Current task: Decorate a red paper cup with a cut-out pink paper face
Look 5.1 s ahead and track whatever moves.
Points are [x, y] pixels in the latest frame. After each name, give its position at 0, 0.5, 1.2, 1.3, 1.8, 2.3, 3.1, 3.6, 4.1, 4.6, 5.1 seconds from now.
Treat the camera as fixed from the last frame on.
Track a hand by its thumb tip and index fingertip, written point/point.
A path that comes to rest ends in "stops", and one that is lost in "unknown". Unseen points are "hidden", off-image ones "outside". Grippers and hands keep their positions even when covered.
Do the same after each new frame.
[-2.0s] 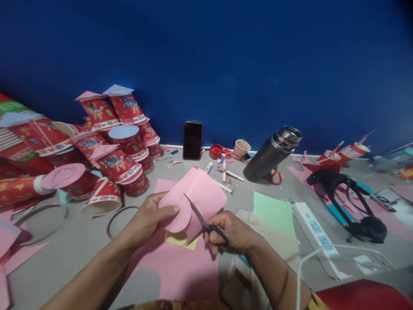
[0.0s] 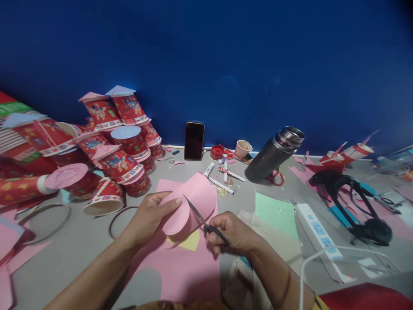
black-handled scissors: [206, 226] [205, 227] [205, 229] [205, 230] [204, 232] [204, 233] [204, 231] [203, 233] [203, 235] [204, 237] [214, 208]
pink paper circle: [175, 214] [174, 217] [172, 220] [172, 220] [168, 223] [168, 225] [170, 223] [169, 228] [167, 232] [164, 236] [184, 236]
small pink paper sheet: [201, 195] [201, 198] [201, 200] [202, 202] [199, 210] [199, 212] [198, 218] [198, 228] [195, 232] [192, 236] [193, 249]
left hand: [185, 202]/[183, 206] [186, 202]/[181, 208] [186, 205]/[177, 214] [186, 205]/[175, 214] [183, 208]/[169, 217] [184, 212]/[169, 219] [185, 210]/[174, 217] [184, 218]/[177, 222] [183, 223]/[179, 230] [181, 229]/[173, 234] [193, 232]/[195, 220]
right hand: [207, 239]/[212, 244] [204, 241]/[210, 246] [203, 244]/[212, 247] [203, 244]/[212, 247] [203, 249]/[212, 248] [204, 249]/[211, 251] [201, 246]/[212, 248] [201, 249]/[210, 250] [200, 256]/[211, 252] [201, 254]/[212, 252] [201, 237]/[204, 218]

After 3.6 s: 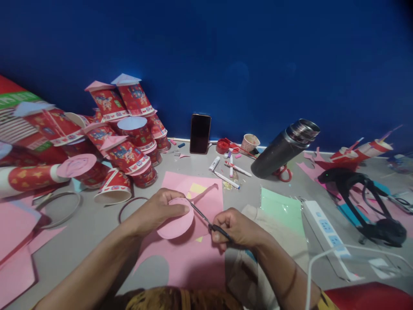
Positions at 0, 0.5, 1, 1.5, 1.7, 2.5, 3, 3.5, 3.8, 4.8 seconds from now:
black-handled scissors: [210, 225] [209, 227] [210, 229] [220, 202] [215, 205] [208, 221] [207, 224] stops
pink paper circle: [176, 219] [174, 223] [172, 226] [190, 227] [197, 230] [181, 220] [179, 223] [179, 225] stops
small pink paper sheet: [204, 220] [200, 224] [198, 227] [199, 239] stops
left hand: [191, 210]/[183, 214] [190, 215]/[186, 221] [188, 221]/[180, 224] [199, 223]/[201, 212] [203, 227]/[207, 211] [194, 208]/[187, 214] [193, 211]/[186, 220] [193, 213]/[187, 220] stops
right hand: [208, 240]/[216, 242] [206, 247]/[216, 244] [207, 246]/[218, 243] [208, 229]/[210, 211] [202, 228]/[209, 215] [206, 238]/[210, 238] [206, 243]/[210, 242] [209, 244]/[210, 243] stops

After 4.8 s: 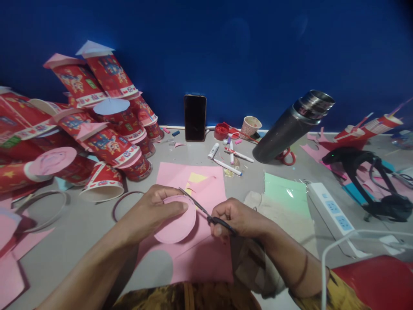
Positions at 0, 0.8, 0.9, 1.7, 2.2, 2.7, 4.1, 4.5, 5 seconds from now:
black-handled scissors: [209, 217] [209, 220] [209, 220] [210, 221] [210, 220] [212, 208] [221, 188] [223, 183] [234, 169]
pink paper circle: [176, 220] [176, 228] [176, 228] [176, 228] [176, 227] [178, 203] [201, 204] [204, 199] [187, 193]
left hand: [191, 206]/[186, 213] [190, 216]/[184, 226] [190, 216]/[184, 226] [190, 217]/[184, 228] [191, 216]/[187, 226] [189, 193]/[184, 197] [204, 198]/[194, 205] [210, 204]/[204, 201] [192, 198]/[190, 194]
right hand: [210, 236]/[215, 235] [210, 244]/[215, 238] [208, 244]/[215, 238] [210, 244]/[214, 240] [207, 241]/[215, 238] [212, 226]/[215, 226] [207, 211]/[216, 202] [209, 203]/[220, 200] [228, 183]/[234, 178]

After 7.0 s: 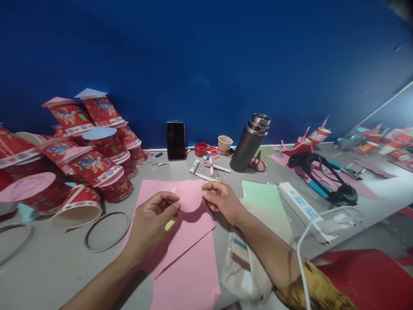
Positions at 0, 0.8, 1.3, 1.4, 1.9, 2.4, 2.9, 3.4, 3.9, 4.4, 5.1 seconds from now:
pink paper circle: [189, 196] [183, 190] [175, 204] [176, 206] [177, 205] [176, 203] [174, 204] [172, 204] [170, 204] [167, 207] hidden
small pink paper sheet: [188, 228] [188, 228] [188, 228] [188, 228] [188, 228] [188, 228] [188, 228] [188, 228] [196, 219] [214, 195] [214, 184]
white marker with blue end: [221, 168] [221, 168] [221, 168] [221, 168] [219, 169] [213, 166] [214, 175] [190, 182] [196, 188] [230, 169] [197, 188]
left hand: [185, 202]/[177, 200] [162, 182]/[158, 180] [171, 201]/[166, 193] [174, 203]/[170, 196] [173, 205]/[173, 195] [169, 202]/[169, 190] [189, 241]/[187, 217] [175, 243]/[174, 217] [170, 239]/[172, 210] [167, 227]/[168, 205] [183, 256]/[186, 229]
right hand: [202, 195]/[202, 192] [201, 193]/[184, 185] [219, 177]/[215, 178] [218, 178]/[216, 179] [215, 183]/[215, 184] [218, 171]/[216, 168] [211, 170]/[219, 173] [187, 179]/[192, 181] [194, 195]/[189, 192] [226, 170]/[222, 166] [196, 195]/[192, 189]

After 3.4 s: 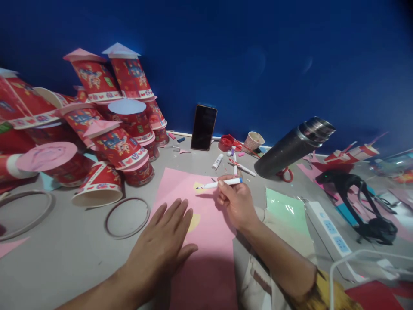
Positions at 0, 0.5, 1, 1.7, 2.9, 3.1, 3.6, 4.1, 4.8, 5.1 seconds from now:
small pink paper sheet: [210, 220] [216, 220] [239, 199] [243, 188] [248, 188] stops
white marker with blue end: [221, 183] [219, 187] [259, 173] [219, 185] [213, 186] [246, 171] [227, 188] [210, 205] [214, 198] [216, 194]
yellow paper rectangle: [194, 220] [194, 220] [194, 220] [194, 220] [194, 220] [194, 220] [198, 207] [197, 216] stops
left hand: [191, 239]/[193, 212] [188, 235]/[194, 207] [188, 225]/[190, 200] [199, 257]/[206, 229] [203, 236]/[204, 234] [198, 236]/[196, 241] [174, 231]/[176, 225] [168, 219]/[174, 215] [188, 223]/[189, 224] [188, 232]/[194, 213]
right hand: [219, 179]/[220, 181] [216, 193]/[210, 188] [256, 174]/[251, 168] [217, 193]/[214, 186] [212, 190]/[209, 188] [241, 173]/[238, 168] [222, 194]/[214, 189] [208, 213]/[203, 213] [208, 206]/[201, 203] [212, 201]/[205, 199]

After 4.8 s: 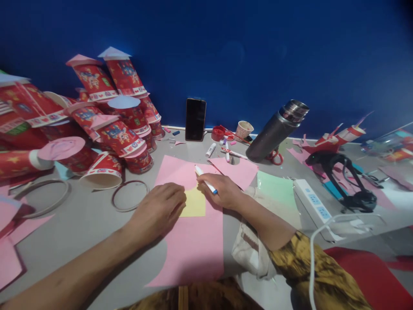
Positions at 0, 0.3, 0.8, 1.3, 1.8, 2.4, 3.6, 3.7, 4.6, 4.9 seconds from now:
white marker with blue end: [206, 181] [208, 177] [216, 171] [211, 174] [201, 184] [198, 188] [203, 182] [204, 181] [199, 184] [198, 184]
left hand: [184, 200]/[185, 202] [185, 209]/[189, 193] [188, 216]/[194, 200] [193, 216]/[195, 201] [194, 219]/[195, 199] [194, 218]/[195, 199] [191, 216]/[196, 199] [191, 216]/[196, 199] [194, 220]/[195, 199] [193, 220]/[195, 198]
right hand: [201, 186]/[195, 184] [203, 181]/[198, 181] [210, 171]/[205, 168] [207, 175]/[206, 174] [197, 186]/[192, 185] [192, 191]/[189, 188] [197, 185]/[195, 182] [199, 183]/[196, 181] [195, 186]/[191, 183] [194, 186]/[191, 183]

